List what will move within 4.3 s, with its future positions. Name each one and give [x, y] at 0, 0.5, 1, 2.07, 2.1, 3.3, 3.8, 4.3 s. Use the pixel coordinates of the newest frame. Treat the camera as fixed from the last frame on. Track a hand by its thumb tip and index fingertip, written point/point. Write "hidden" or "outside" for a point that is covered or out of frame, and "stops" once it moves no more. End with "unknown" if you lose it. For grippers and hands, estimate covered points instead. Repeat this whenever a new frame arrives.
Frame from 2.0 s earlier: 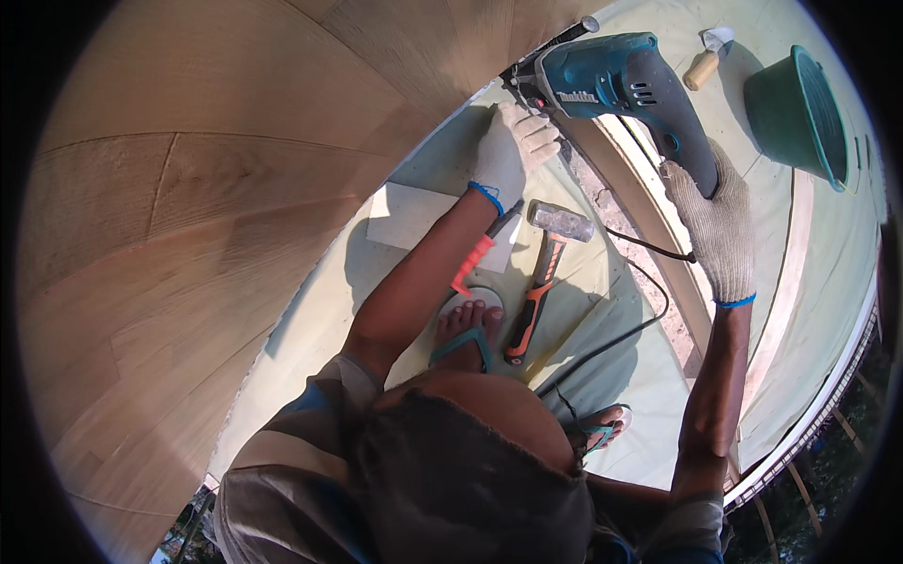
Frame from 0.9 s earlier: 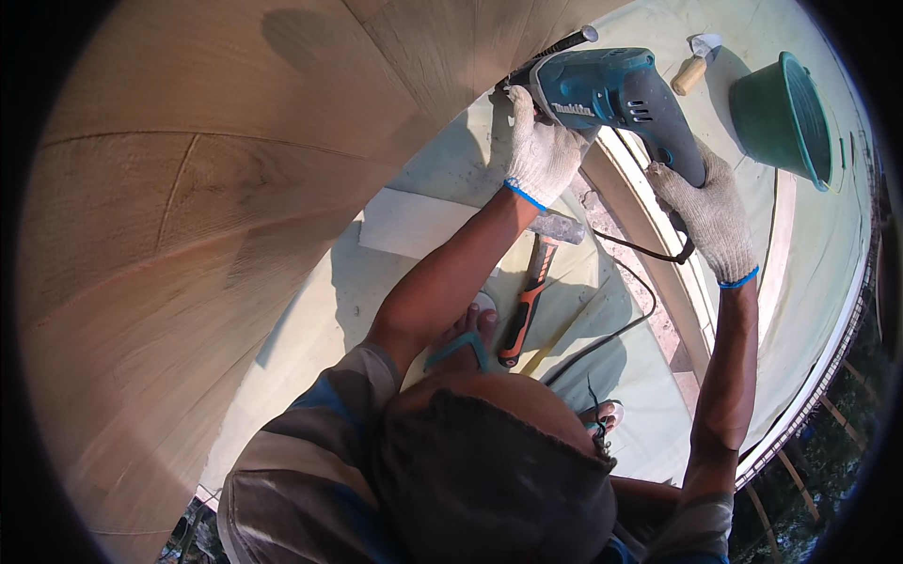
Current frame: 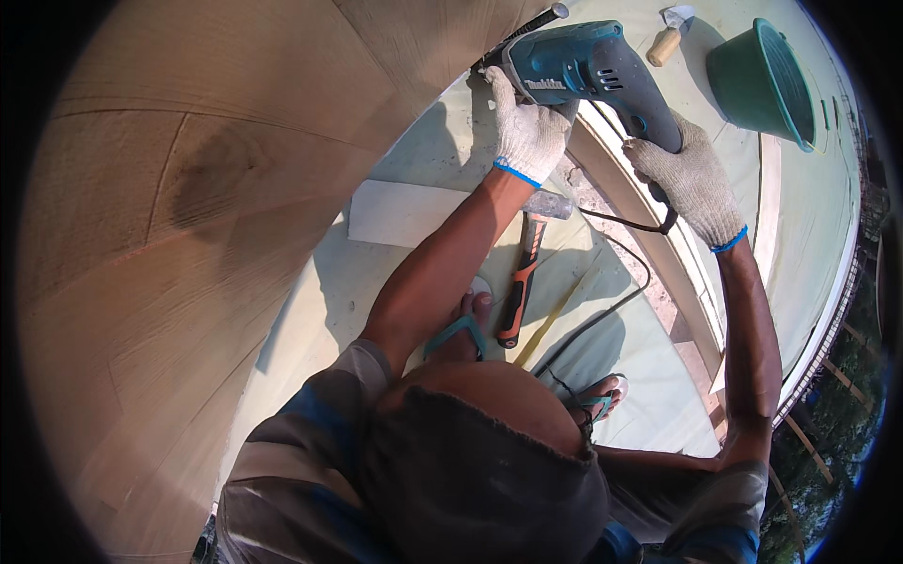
teal Makita power drill: [593, 70] [576, 71] [589, 70] [611, 74] stops
club hammer with orange and black handle: [528, 257] [528, 257] [528, 257] [528, 257] [528, 257] [538, 263] [553, 253] [588, 243]
chisel with red grip and hand guard: [467, 250] [467, 250] [467, 250] [467, 250] [467, 250] [522, 158] [531, 136] [524, 127]
left hand: [483, 68]/[530, 47] [476, 70]/[534, 48] [501, 133]/[507, 137] [485, 207]/[443, 171] [480, 227]/[439, 191] [515, 144]/[522, 141] [510, 90]/[523, 103] [512, 80]/[518, 97]
right hand: [626, 144]/[632, 131] [615, 135]/[622, 130] [621, 135]/[650, 87] [558, 244]/[585, 217] [546, 256]/[574, 237] [534, 238]/[523, 242] [538, 255]/[533, 246] [563, 249]/[564, 233]

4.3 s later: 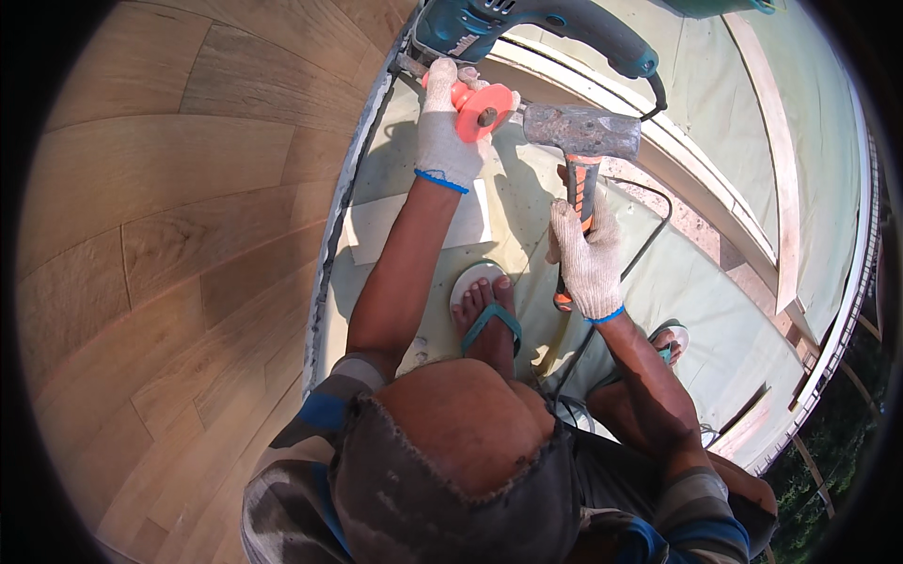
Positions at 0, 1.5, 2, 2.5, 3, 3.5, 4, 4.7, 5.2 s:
club hammer with orange and black handle: [580, 190] [543, 215] [529, 208] [532, 203] [550, 219] [526, 198] [525, 208] [513, 201] [541, 228]
chisel with red grip and hand guard: [460, 99] [458, 95] [472, 87] [475, 90] [471, 88] [471, 79] [470, 108] [476, 97] [488, 101]
left hand: [443, 62]/[459, 75] [447, 62]/[455, 69] [453, 56]/[472, 75] [454, 59]/[463, 74] [448, 58]/[461, 66] [442, 51]/[460, 66] [453, 79]/[453, 109] [455, 67]/[452, 103] [459, 66]/[459, 95]
right hand: [557, 205]/[557, 189] [507, 221]/[507, 203] [499, 219]/[500, 205] [507, 214]/[508, 211] [523, 216]/[523, 211] [505, 203]/[509, 180] [500, 206]/[491, 217] [493, 192]/[481, 209] [500, 202]/[492, 224]

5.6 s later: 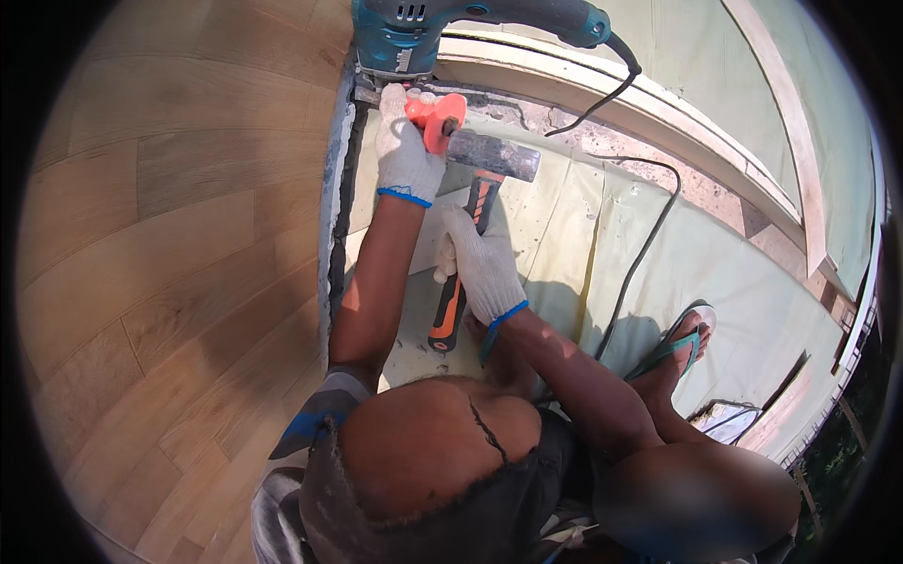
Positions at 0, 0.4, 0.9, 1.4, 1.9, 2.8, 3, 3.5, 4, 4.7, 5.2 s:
club hammer with orange and black handle: [478, 211] [511, 229] [499, 235] [484, 222] [522, 238] [501, 220] [479, 219] [511, 234] [477, 218] [488, 224] [496, 220]
chisel with red grip and hand guard: [423, 113] [435, 127] [426, 123] [420, 123] [421, 116] [431, 127] [429, 127] [426, 127] [433, 122] [436, 119] [416, 118]
left hand: [394, 88]/[409, 109] [411, 91]/[427, 110] [401, 88]/[429, 98] [395, 89]/[414, 92] [395, 82]/[409, 89] [417, 93]/[427, 107] [420, 92]/[425, 106] [411, 91]/[417, 98] [415, 87]/[423, 101] [416, 84]/[425, 99] [397, 76]/[407, 89]
right hand: [468, 203]/[472, 228] [486, 219]/[483, 243] [464, 226]/[462, 250] [453, 227]/[452, 237] [466, 228]/[464, 233] [454, 216]/[452, 222] [446, 216]/[445, 224] [467, 226]/[465, 236] [445, 218]/[443, 229] [455, 221]/[454, 230] [461, 214]/[459, 226]

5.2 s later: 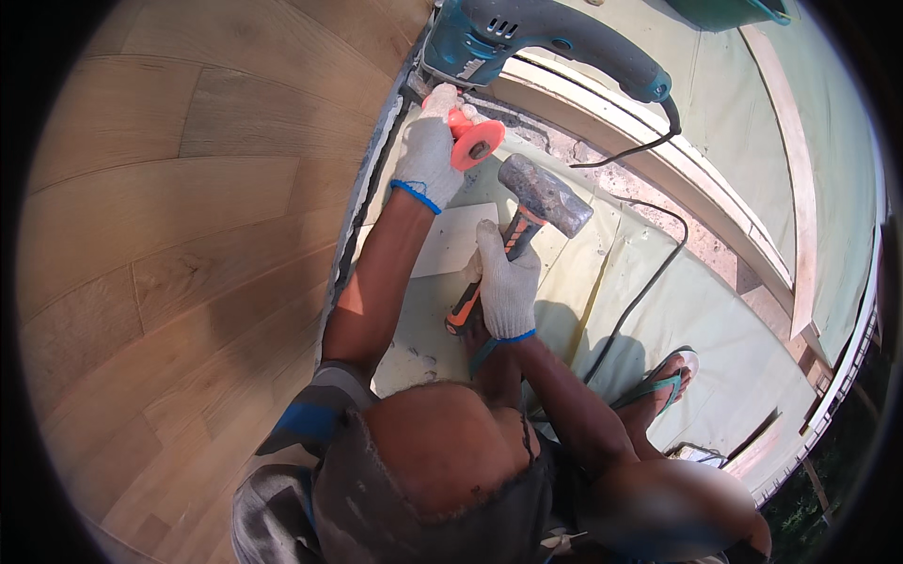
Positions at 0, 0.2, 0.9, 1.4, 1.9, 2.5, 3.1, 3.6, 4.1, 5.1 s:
teal Makita power drill: [516, 28] [516, 28] [516, 28] [516, 28] [516, 28] [516, 28] [511, 24] [514, 38] [513, 33] [539, 4]
club hammer with orange and black handle: [516, 238] [539, 255] [515, 255] [502, 225] [503, 239] [452, 271] [480, 230] stops
chisel with red grip and hand guard: [460, 124] [475, 141] [465, 128] [449, 130] [448, 144] [428, 254] hidden hidden hidden hidden
left hand: [451, 79]/[457, 94] [467, 100]/[473, 117] [465, 86]/[471, 100] [466, 91]/[463, 105] [457, 106]/[467, 124] [439, 248]/[421, 231] [447, 81]/[471, 56] [459, 74]/[472, 50] [443, 93]/[495, 79] [449, 139]/[446, 124]
right hand: [485, 227]/[480, 238] [501, 238]/[495, 250] [477, 236]/[470, 248] [479, 219]/[479, 231] [477, 223]/[472, 241] [466, 265]/[487, 256] [526, 66]/[566, 41] [551, 75]/[584, 53] [548, 78]/[575, 54] [561, 102]/[578, 104]

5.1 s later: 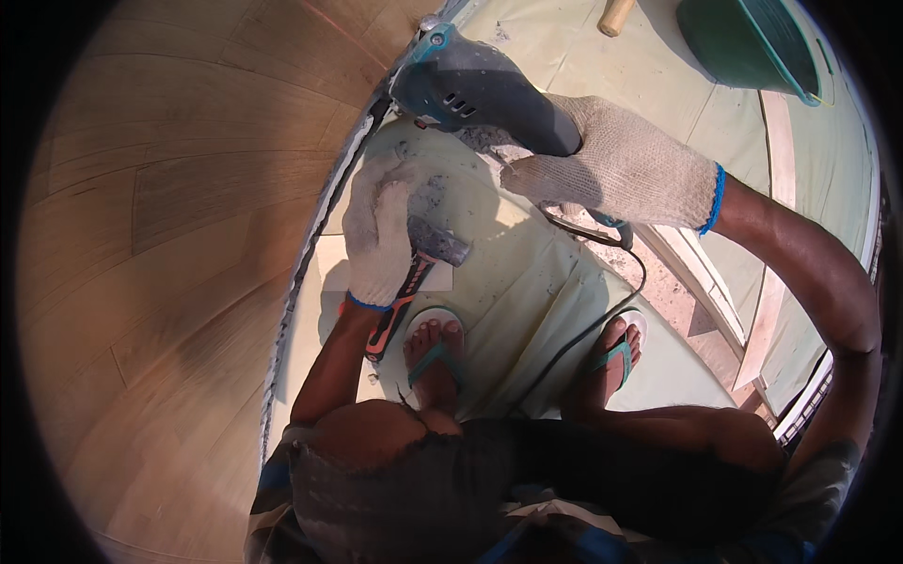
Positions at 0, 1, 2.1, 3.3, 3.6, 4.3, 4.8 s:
teal Makita power drill: [473, 93] [502, 96] [485, 105] [501, 85] [476, 114] [465, 154] [503, 173]
club hammer with orange and black handle: [413, 279] [413, 279] [413, 279] [413, 279] [413, 279] [415, 278] [400, 305]
chisel with red grip and hand guard: hidden hidden [389, 287] [389, 287] [389, 287] [344, 324] [334, 355]
left hand: [388, 185]/[389, 163] [285, 78]/[357, 99] [247, 117]/[367, 109] [183, 167]/[341, 133] [224, 108]/[314, 110] [410, 283]/[375, 240] [392, 293]/[358, 269]
right hand: [491, 185]/[521, 167] [470, 245]/[471, 155] [470, 255]/[457, 175] [498, 263]/[468, 168] [468, 268]/[450, 180] [455, 218]/[435, 168] [463, 219]/[456, 188]

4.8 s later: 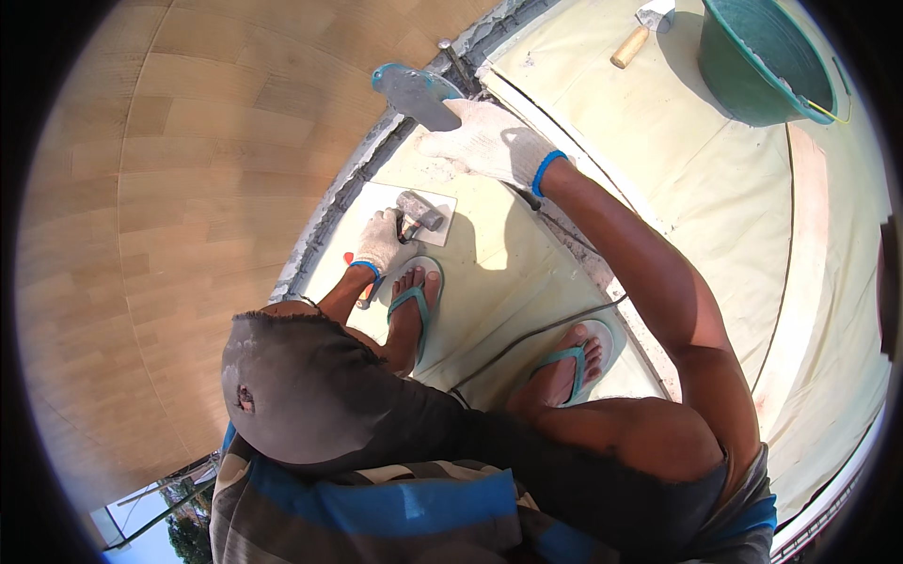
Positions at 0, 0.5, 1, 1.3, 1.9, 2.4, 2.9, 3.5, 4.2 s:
teal Makita power drill: [418, 96] [427, 95] [432, 98] [459, 127] [466, 137] [477, 138] [463, 140] [419, 142] [418, 131]
club hammer with orange and black handle: [406, 231] [389, 240] [397, 239] stops
chisel with red grip and hand guard: [350, 258] hidden hidden hidden hidden hidden hidden hidden [374, 257]
left hand: [418, 241]/[401, 214] [396, 256]/[382, 247] [436, 133]/[468, 138] [475, 121]/[500, 110] [489, 133]/[494, 115] [486, 133]/[497, 119] [473, 129]/[488, 120] [455, 114]/[482, 118] [446, 100]/[484, 122]
right hand: [429, 143]/[446, 138] [431, 144]/[445, 132] [438, 152]/[466, 132] [436, 152]/[469, 126] [431, 149]/[460, 128] [462, 145]/[476, 117] [433, 149]/[454, 126] [432, 170]/[460, 138] [424, 169]/[455, 134]

